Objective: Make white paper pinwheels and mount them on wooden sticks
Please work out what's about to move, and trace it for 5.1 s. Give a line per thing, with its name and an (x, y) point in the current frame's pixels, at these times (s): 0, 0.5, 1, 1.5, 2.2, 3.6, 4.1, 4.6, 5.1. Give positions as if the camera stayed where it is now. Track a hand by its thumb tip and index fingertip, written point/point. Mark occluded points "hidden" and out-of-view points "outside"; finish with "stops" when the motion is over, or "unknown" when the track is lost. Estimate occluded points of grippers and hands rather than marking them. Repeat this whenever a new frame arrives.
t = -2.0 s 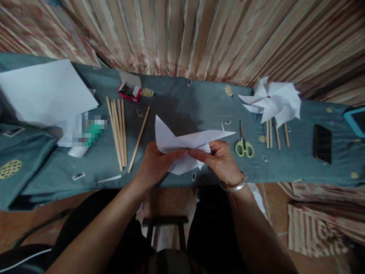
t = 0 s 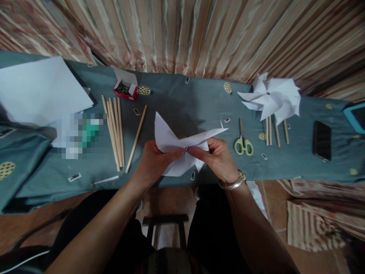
white paper pinwheel: (185, 148) (186, 147) (184, 147) (192, 145) (200, 149) (223, 166) (224, 172) (222, 171) (217, 171)
wooden stick: (136, 139) (136, 139) (136, 139) (136, 139) (148, 128) (191, 151) (185, 143) (190, 152) (192, 154)
left hand: (186, 151)/(182, 148) (187, 151)/(183, 147) (186, 153)/(183, 149) (168, 129)/(173, 133) (154, 126)/(155, 119) (197, 155)/(193, 149) (182, 147)/(183, 141) (190, 156)/(195, 155) (196, 156)/(192, 158)
right hand: (188, 150)/(187, 147) (189, 151)/(189, 148) (186, 152)/(187, 151) (197, 147)/(196, 144) (205, 153)/(203, 154) (236, 171)/(222, 157) (244, 179)/(222, 162) (238, 177)/(221, 160) (231, 179)/(221, 159)

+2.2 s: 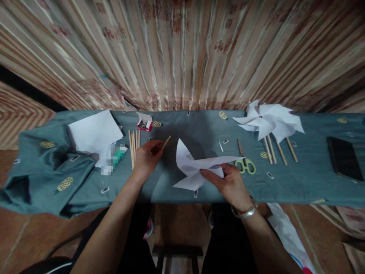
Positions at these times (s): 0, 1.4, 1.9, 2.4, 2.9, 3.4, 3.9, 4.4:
white paper pinwheel: (197, 167) (208, 180) (206, 183) (206, 183) (202, 183) (203, 183) (205, 182) (206, 182)
wooden stick: (159, 151) (185, 170) (181, 163) (186, 171) (187, 172) (187, 171) (188, 172) (189, 173)
left hand: (164, 150)/(164, 144) (192, 172)/(190, 167) (181, 166)/(182, 161) (188, 173)/(191, 172) (191, 173)/(188, 174) (190, 172)/(189, 173) (190, 172)/(191, 173) (189, 172)/(192, 174)
right hand: (201, 171)/(200, 171) (217, 184)/(209, 173) (218, 188)/(206, 176) (216, 188)/(206, 175) (213, 190)/(206, 174) (214, 186)/(205, 174) (217, 186)/(208, 174) (215, 185)/(209, 173)

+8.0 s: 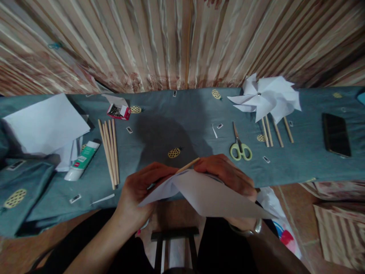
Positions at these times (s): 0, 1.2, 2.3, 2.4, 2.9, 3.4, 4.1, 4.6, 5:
white paper pinwheel: (193, 183) (192, 184) (190, 195) (186, 201) outside outside outside outside outside
wooden stick: (175, 173) (175, 174) (188, 179) (185, 186) (166, 244) (159, 265) (160, 265) (159, 268) (161, 261)
left hand: (174, 177)/(182, 179) (171, 178)/(183, 177) (172, 203)/(178, 202) (171, 212)/(173, 212) outside/(162, 268) outside/(165, 260) outside/(164, 258) outside/(164, 260) (160, 273)/(164, 254)
right hand: (207, 186)/(196, 173) (205, 189)/(195, 175) (199, 189)/(193, 188) (195, 196)/(188, 195) (185, 261)/(174, 271) outside outside outside (180, 267)/(173, 265)

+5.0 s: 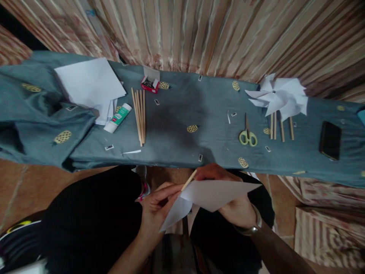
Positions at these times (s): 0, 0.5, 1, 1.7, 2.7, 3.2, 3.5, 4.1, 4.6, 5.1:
white paper pinwheel: (195, 193) (191, 179) (186, 166) (182, 165) (181, 163) (180, 163) (180, 162) (181, 161) (182, 156) (182, 155)
wooden stick: (182, 190) (189, 171) (176, 189) (178, 182) hidden hidden (182, 190) (178, 180) (178, 185) (178, 186)
left hand: (182, 194)/(184, 187) (185, 187)/(184, 190) (185, 175)/(181, 181) (182, 173)/(178, 176) unknown
right hand: (201, 188)/(198, 183) (200, 173)/(192, 176) (190, 158)/(187, 159) (194, 158)/(187, 159) (188, 157)/(183, 155) (188, 157)/(182, 155) (186, 157)/(182, 156) (184, 154)/(181, 157) (184, 155)/(180, 156) (183, 154)/(183, 154)

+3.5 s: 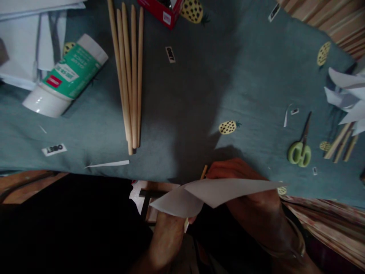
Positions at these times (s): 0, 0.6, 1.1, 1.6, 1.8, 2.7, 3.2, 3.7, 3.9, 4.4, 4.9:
white paper pinwheel: (203, 193) (201, 185) (202, 175) (202, 171) (202, 173) stops
wooden stick: (190, 216) (193, 219) (192, 230) (193, 232) (194, 233) (191, 234) (192, 235) (191, 232) stops
left hand: (190, 209)/(197, 216) (203, 205)/(194, 195) (207, 212)/(200, 200) (210, 214)/(200, 201) (209, 214)/(199, 201) (205, 213)/(198, 199) (206, 215)/(196, 198) (204, 212)/(198, 201) (205, 214)/(198, 202) (202, 209)/(199, 196) (203, 213)/(198, 201)
right hand: (213, 183)/(208, 181) (209, 176)/(201, 178) (207, 175)/(199, 173) (206, 173)/(202, 169) (206, 175)/(202, 170) (207, 174)/(206, 175) (206, 173)/(205, 174) (205, 172)/(211, 174) stops

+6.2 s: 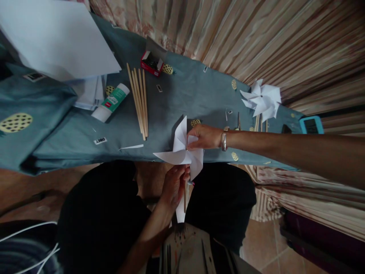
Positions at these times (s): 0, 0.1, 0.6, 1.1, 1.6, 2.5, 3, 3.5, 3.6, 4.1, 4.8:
left hand: (190, 166)/(186, 166) (190, 166)/(186, 166) (191, 174)/(189, 171) (191, 174)/(189, 172) (190, 175)/(191, 174) (190, 173)/(190, 171) (190, 174)/(190, 173) (191, 173)/(191, 172) (190, 173)/(190, 172) (190, 172)/(189, 177) (190, 173)/(190, 172)

